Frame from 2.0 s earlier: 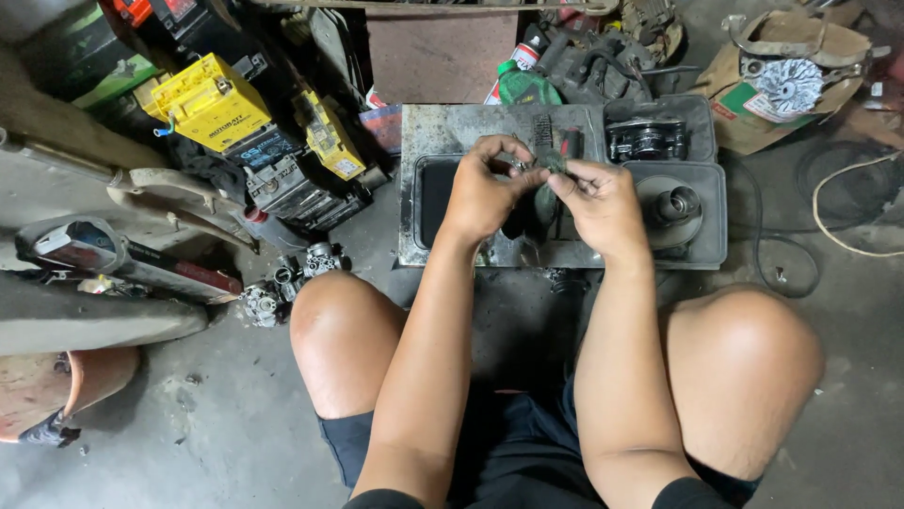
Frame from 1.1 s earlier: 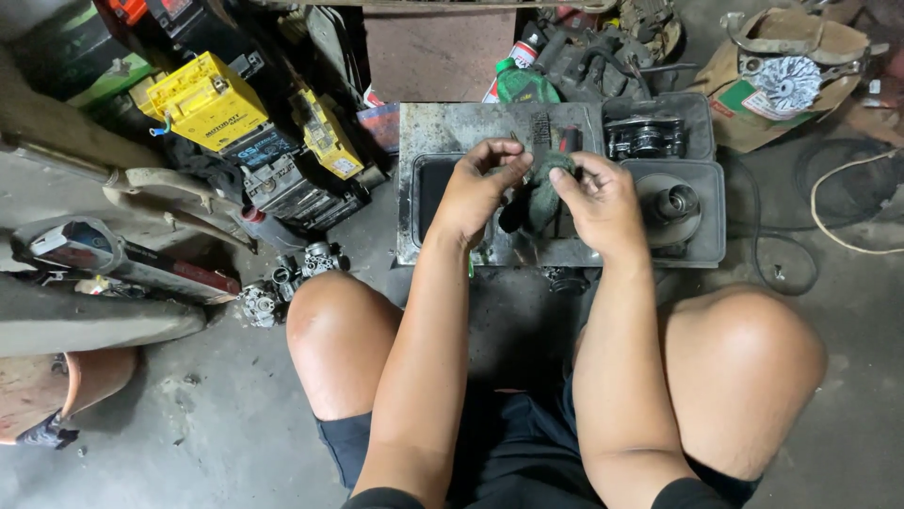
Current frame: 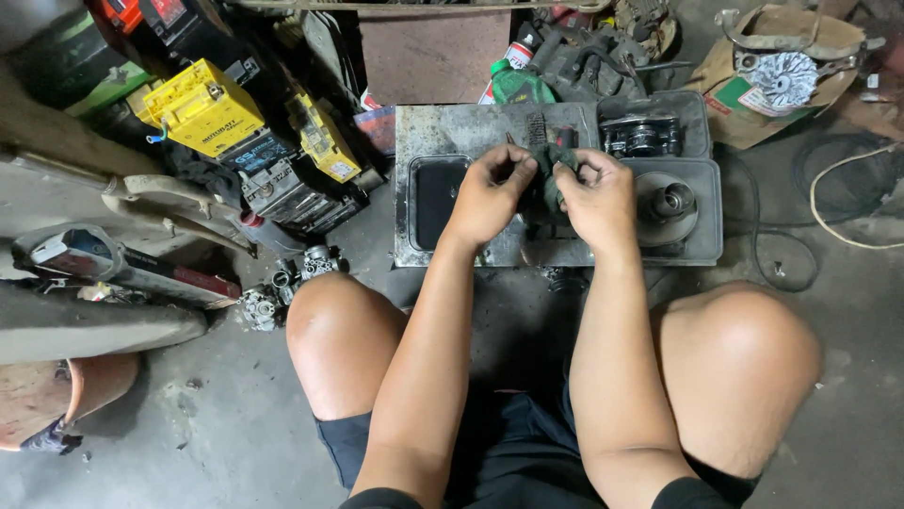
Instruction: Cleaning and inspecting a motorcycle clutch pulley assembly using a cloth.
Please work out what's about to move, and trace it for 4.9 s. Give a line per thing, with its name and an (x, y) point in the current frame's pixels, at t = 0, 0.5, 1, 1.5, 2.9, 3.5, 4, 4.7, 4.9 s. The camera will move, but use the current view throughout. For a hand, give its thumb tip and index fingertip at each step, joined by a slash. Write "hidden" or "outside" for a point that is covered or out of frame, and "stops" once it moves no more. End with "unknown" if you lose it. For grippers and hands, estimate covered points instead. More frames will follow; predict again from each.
dark green cloth: (549, 181) (545, 186) (540, 186) (549, 176) (554, 169) (540, 174) (543, 161) (542, 169) (543, 169)
left hand: (531, 168)/(533, 167) (544, 173)/(539, 158) (541, 166)/(533, 165) (551, 193)/(547, 162) (539, 184)/(545, 164) (548, 190)/(540, 155) (547, 183)/(526, 171) (527, 159)/(525, 149) (541, 167)/(531, 152)
right hand: (564, 171)/(559, 164) (554, 174)/(549, 164) (547, 171)/(549, 160) (563, 158)/(567, 163) (540, 177)/(548, 166) (558, 152)/(552, 160) (548, 160)/(549, 140) (558, 175)/(570, 132) (552, 167)/(571, 131)

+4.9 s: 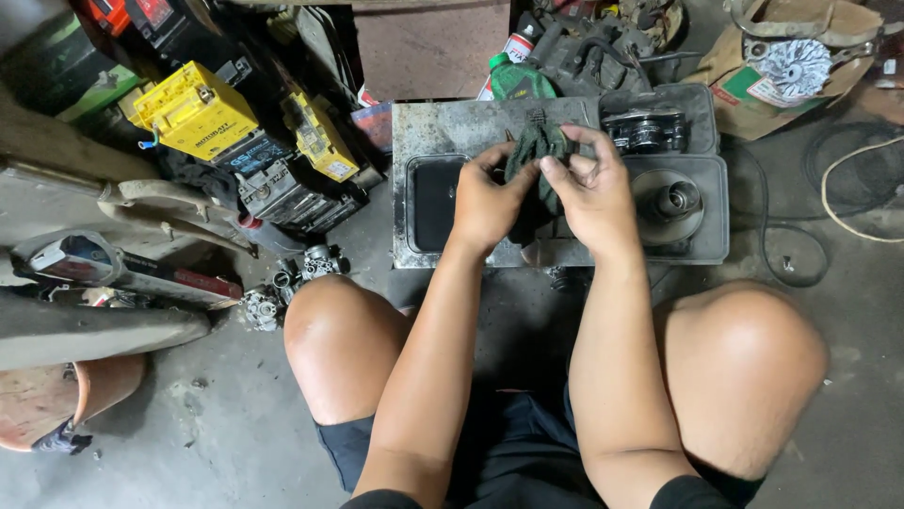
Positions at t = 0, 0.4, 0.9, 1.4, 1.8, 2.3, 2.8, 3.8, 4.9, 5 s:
dark green cloth: (537, 167) (538, 167) (535, 170) (528, 170) (529, 170) (529, 169) (525, 177) (540, 185) (538, 196) (536, 196)
left hand: (535, 164)/(525, 149) (527, 156)/(521, 149) (528, 158)/(525, 153) (520, 156)/(521, 152) (519, 159)/(519, 149) (519, 163)/(524, 148) (517, 168)/(523, 155) (547, 175)/(540, 166) (539, 165)/(526, 161) (539, 167)/(526, 162)
right hand: (547, 164)/(564, 128) (559, 165)/(560, 135) (556, 165)/(571, 129) (539, 177)/(536, 153) (544, 176)/(534, 149) (549, 170)/(539, 147) (542, 172)/(536, 154) (558, 173)/(558, 166) (556, 175)/(552, 165) (553, 174)/(545, 167)

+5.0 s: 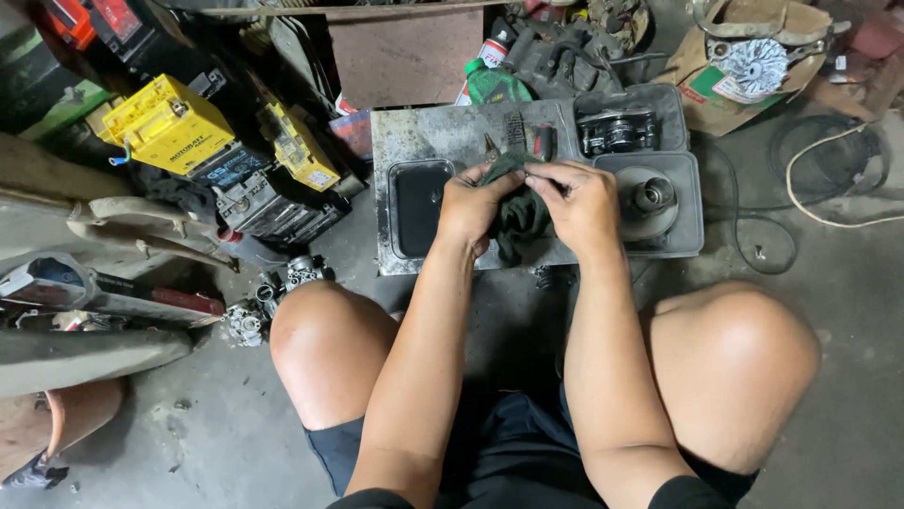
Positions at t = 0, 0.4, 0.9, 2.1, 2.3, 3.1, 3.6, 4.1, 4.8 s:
dark green cloth: (517, 201) (515, 204) (523, 205) (549, 187) stops
left hand: (518, 172)/(505, 168) (523, 164)/(513, 169) (530, 177)/(521, 178) (544, 179)/(538, 179) (545, 180)/(538, 179) stops
right hand: (532, 179)/(524, 172) (535, 173)/(535, 164) (575, 161)/(587, 166) (692, 167)/(691, 171) (650, 186)/(697, 180) (645, 202)/(668, 193) (625, 199)/(674, 196) (635, 198)/(665, 201) (647, 195)/(676, 196)

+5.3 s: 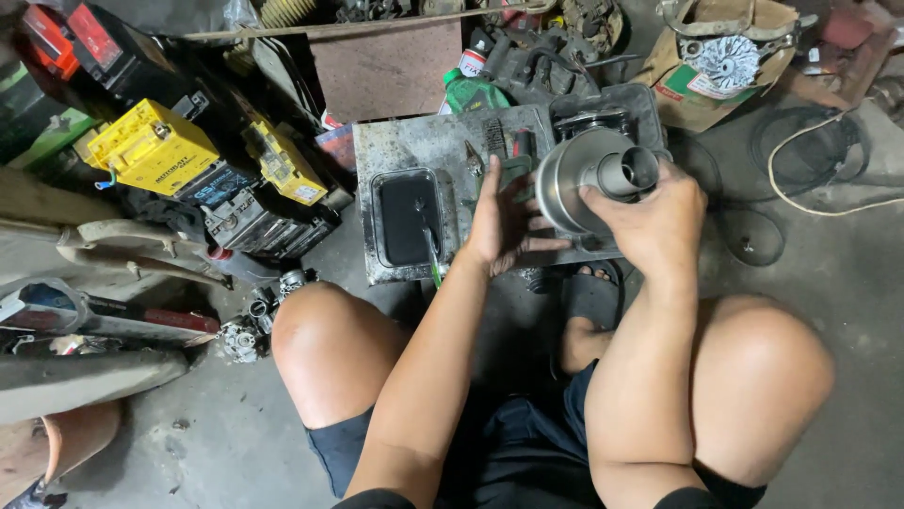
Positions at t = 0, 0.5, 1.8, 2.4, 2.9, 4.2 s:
metal clutch pulley assembly: (593, 181) (528, 203) (464, 176) (475, 170) stops
left hand: (492, 152)/(540, 172) (444, 156)/(537, 169) (371, 173)/(465, 147) (400, 179)/(470, 159) (413, 208)/(473, 173) (387, 215)/(476, 164)
right hand: (592, 189)/(621, 178) (518, 220)/(552, 201) (451, 246)/(499, 142) (450, 229)/(513, 157) (449, 219)/(517, 166) (443, 231)/(511, 141)

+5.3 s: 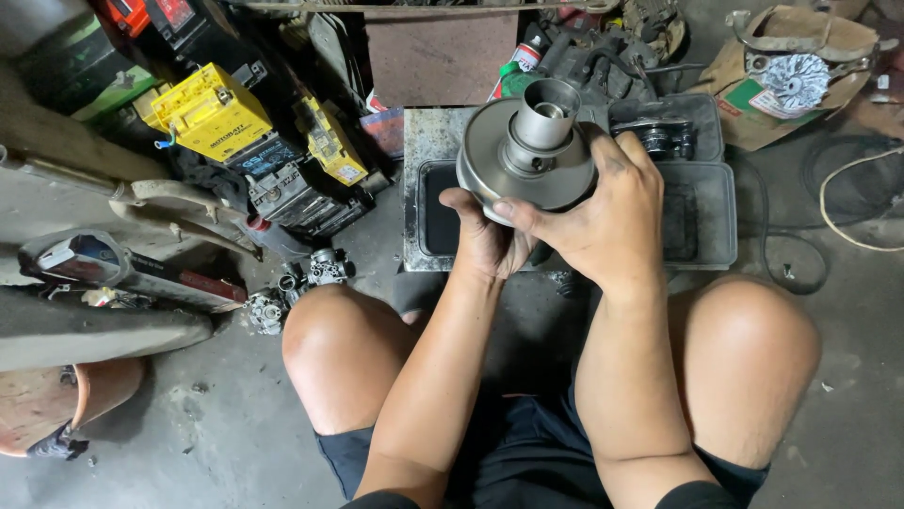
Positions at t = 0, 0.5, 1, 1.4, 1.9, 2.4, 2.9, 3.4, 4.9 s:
metal clutch pulley assembly: (527, 156) (505, 152) (490, 149) (488, 148) (486, 148) (497, 150) (514, 154) (530, 161) (536, 165)
small metal guide pin: hidden hidden hidden hidden hidden (569, 164) (541, 169) (545, 174) (554, 175)
left hand: (443, 200)/(527, 153) (414, 182)/(520, 116) (397, 181)/(507, 108) (401, 182)/(496, 109) (400, 182)/(491, 110) (411, 180)/(498, 127) (443, 200)/(516, 151) (458, 215)/(535, 162) (509, 204)/(528, 166)
right hand: (499, 209)/(574, 155) (606, 146)/(592, 126) (639, 137)/(633, 114) (626, 136)/(595, 128) (608, 161)/(603, 140) (576, 160)/(578, 162) (543, 176)/(574, 177) (545, 179)/(585, 182) (555, 177)/(602, 175)

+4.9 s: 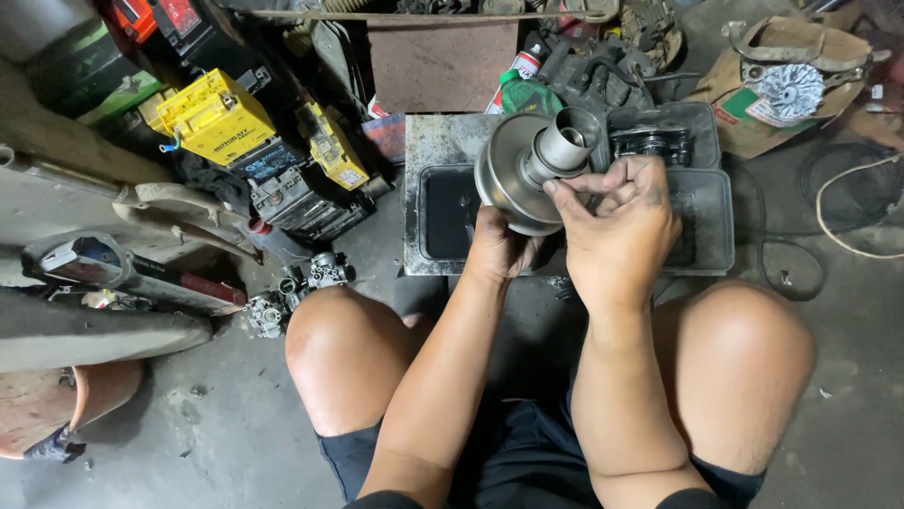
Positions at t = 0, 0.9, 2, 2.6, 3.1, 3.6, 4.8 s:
metal clutch pulley assembly: (535, 170) (536, 170) (535, 172) (536, 172) (536, 174) (509, 171) (548, 256)
small metal guide pin: (554, 180) hidden hidden hidden (545, 184) (505, 181) hidden
left hand: (509, 208)/(528, 171) (479, 213)/(525, 166) (468, 210)/(537, 170) (465, 206)/(538, 170) (450, 198)/(539, 166) (412, 178)/(530, 130) (434, 168)/(553, 143)
right hand: (554, 181)/(601, 179) (562, 179)/(602, 180) (554, 182)/(613, 178) (559, 183)/(604, 174) (565, 185)/(613, 173) (648, 165)/(670, 152) (568, 205)/(577, 210)

